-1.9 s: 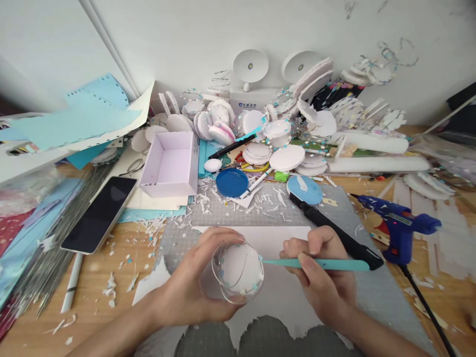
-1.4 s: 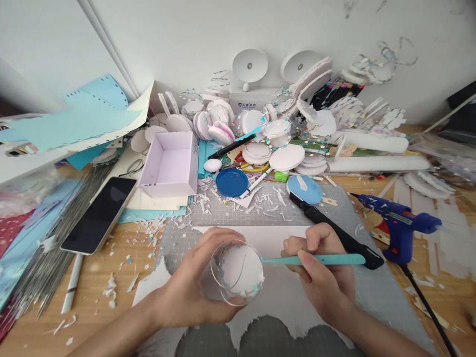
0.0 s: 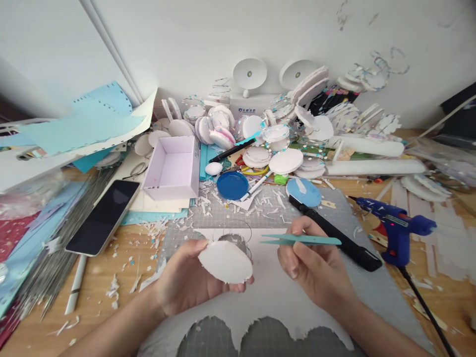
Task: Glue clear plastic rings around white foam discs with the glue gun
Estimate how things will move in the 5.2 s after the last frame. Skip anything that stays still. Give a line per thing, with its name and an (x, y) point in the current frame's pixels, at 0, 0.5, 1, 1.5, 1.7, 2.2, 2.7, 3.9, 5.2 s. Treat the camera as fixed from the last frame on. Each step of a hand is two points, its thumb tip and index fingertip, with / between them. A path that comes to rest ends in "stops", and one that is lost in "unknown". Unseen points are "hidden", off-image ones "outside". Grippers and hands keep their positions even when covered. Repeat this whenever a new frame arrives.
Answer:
white foam disc with wire spiral: (226, 261) (228, 266) (228, 271) (228, 278) (228, 279) (229, 280) (228, 278) (230, 283) (223, 265)
teal tweezers: (301, 240) (302, 254) (297, 258) (287, 257) (286, 258) (284, 257) (289, 248) (284, 256) (295, 219)
left hand: (208, 239)/(250, 259) (210, 244)/(254, 269) (211, 248)/(254, 272) (212, 252)/(253, 281) (212, 252)/(253, 282) (212, 250)/(254, 283) (210, 249)/(252, 285) (213, 255)/(248, 280) (224, 295)/(230, 246)
right hand: (296, 239)/(296, 237) (295, 255)/(300, 255) (292, 259)/(296, 259) (288, 253)/(290, 255) (287, 256)/(290, 258) (286, 257)/(288, 258) (288, 247)/(292, 250) (284, 251)/(291, 258) (289, 218)/(292, 217)

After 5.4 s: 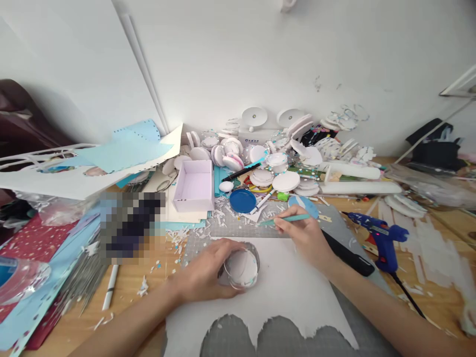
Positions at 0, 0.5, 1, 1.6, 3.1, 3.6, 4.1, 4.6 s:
white foam disc with wire spiral: (242, 268) (246, 269) (247, 270) (250, 277) stops
teal tweezers: (286, 219) (243, 211) (254, 209) (242, 210) (260, 234) (285, 236) (275, 250) (273, 249)
left hand: (245, 294)/(250, 252) (246, 297)/(254, 252) (245, 299)/(255, 253) (246, 317)/(255, 251) (229, 242)/(232, 246) (233, 247)/(238, 256) (237, 257)/(242, 266) (238, 257)/(243, 264)
right hand: (276, 220)/(281, 220) (233, 213)/(236, 217) (240, 210)/(245, 212) (232, 210)/(236, 214) (251, 236)/(257, 237) (278, 235)/(285, 237) (268, 252)/(275, 252) (268, 249)/(275, 252)

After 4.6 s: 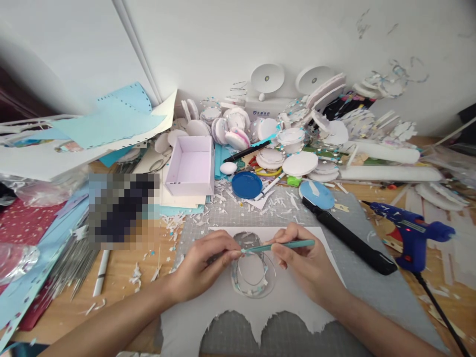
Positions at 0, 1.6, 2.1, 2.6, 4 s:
teal tweezers: (280, 246) (212, 290) (220, 271) (219, 301) (222, 311)
blue hot glue gun: (411, 230) (411, 230) (448, 202) (316, 231) (303, 239)
tiny paper decoration: (243, 251) (226, 225) (232, 223) (242, 247) (247, 256)
left hand: (237, 252)/(243, 260) (221, 249)/(212, 279) (231, 239)/(224, 263) (240, 271)/(213, 287) (239, 288)/(210, 291)
right hand: (274, 246)/(282, 248) (394, 246)/(424, 260) (416, 210)/(421, 219) (302, 240)/(312, 248) (296, 248)/(303, 257)

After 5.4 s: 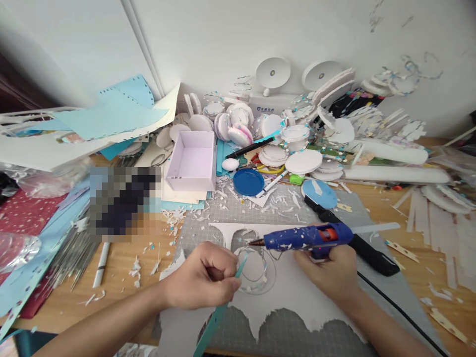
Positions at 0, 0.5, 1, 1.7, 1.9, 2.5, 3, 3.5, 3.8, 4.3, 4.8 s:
white foam disc with wire spiral: (256, 271) (256, 271) (256, 271) (256, 271) (256, 271) (253, 270) (245, 270) (245, 273) stops
teal tweezers: (220, 308) (220, 310) (222, 304) (254, 330) (279, 352) (347, 253) (328, 257) (315, 262) (315, 263) (315, 260) (312, 258)
blue hot glue gun: (311, 239) (306, 214) (310, 217) (314, 217) stops
tiny paper decoration: (248, 255) (248, 254) (246, 249) (252, 242) (267, 257) (286, 226) (271, 247) (264, 257) stops
left hand: (238, 283)/(208, 286) (237, 286)/(206, 286) (240, 280)/(212, 289) (258, 271)/(264, 308) (282, 290)/(256, 338) (259, 319)/(258, 243) (250, 288)/(253, 250) (251, 292)/(255, 251) (251, 292)/(255, 251) (253, 292)/(257, 252) (254, 293)/(259, 252)
right hand: (300, 243)/(309, 258) (298, 221)/(308, 211) (302, 226)/(306, 224) (336, 325)/(362, 342) (284, 337)/(268, 349) (325, 236)/(337, 239) (319, 245)/(317, 246) (305, 252)/(304, 255) (303, 252)/(302, 255) (305, 249)/(304, 253) (302, 245)/(301, 251)

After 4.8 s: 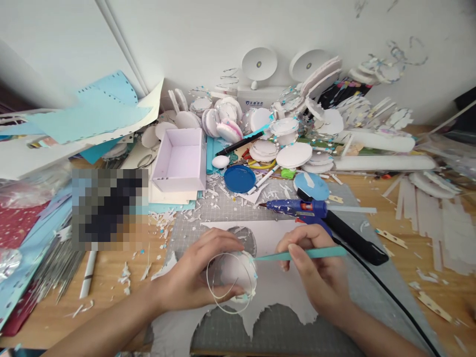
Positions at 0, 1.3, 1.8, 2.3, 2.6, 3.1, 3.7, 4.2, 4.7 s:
white foam disc with wire spiral: (235, 278) (235, 278) (234, 278) (235, 269) (235, 260) (234, 266) (233, 265) (226, 268) (228, 282)
teal tweezers: (301, 255) (297, 257) (296, 256) (303, 248) (298, 248) (311, 251) (314, 254) (306, 249) (284, 265)
left hand: (245, 294)/(249, 252) (243, 293)/(247, 253) (240, 291)/(245, 253) (242, 287)/(247, 250) (239, 300)/(246, 237) (240, 285)/(241, 246) (229, 252)/(239, 238) (224, 248)/(237, 240) (226, 261)/(246, 246)
right hand: (291, 242)/(291, 248) (285, 246)/(285, 250) (285, 246)/(285, 250) (293, 250)/(288, 248) (298, 253)/(286, 250) (311, 250)/(305, 251) (310, 247)/(306, 253) (296, 243)/(296, 248) (261, 269)/(253, 269)

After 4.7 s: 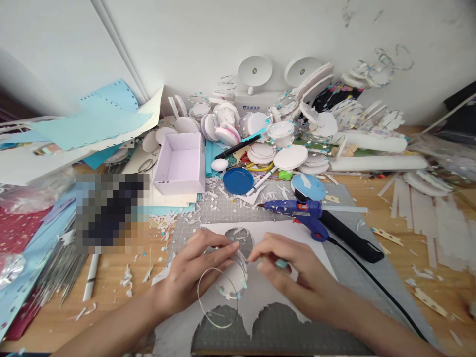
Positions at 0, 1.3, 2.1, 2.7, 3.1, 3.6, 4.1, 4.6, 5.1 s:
white foam disc with wire spiral: (228, 281) (232, 283) (234, 279) (236, 278) (244, 257) (242, 263) (249, 261) (242, 270) (239, 271)
teal tweezers: (281, 263) (269, 261) (263, 305) (270, 265) (285, 258) (276, 260) (289, 256) (279, 277) (274, 288)
left hand: (225, 260)/(244, 245) (230, 278)/(243, 273) (229, 272)/(244, 269) (232, 264)/(242, 252) (224, 251)/(232, 246) (228, 252)/(231, 255) (220, 245)/(215, 258) (227, 258)/(234, 259) (227, 255)/(231, 268)
right hand: (259, 267)/(251, 268) (249, 279)/(249, 280) (249, 278)/(245, 285) (250, 263)/(248, 268) (260, 248)/(262, 254) (254, 252)/(256, 253) (266, 240)/(267, 250) (256, 261)/(256, 263) (255, 262)/(252, 266)

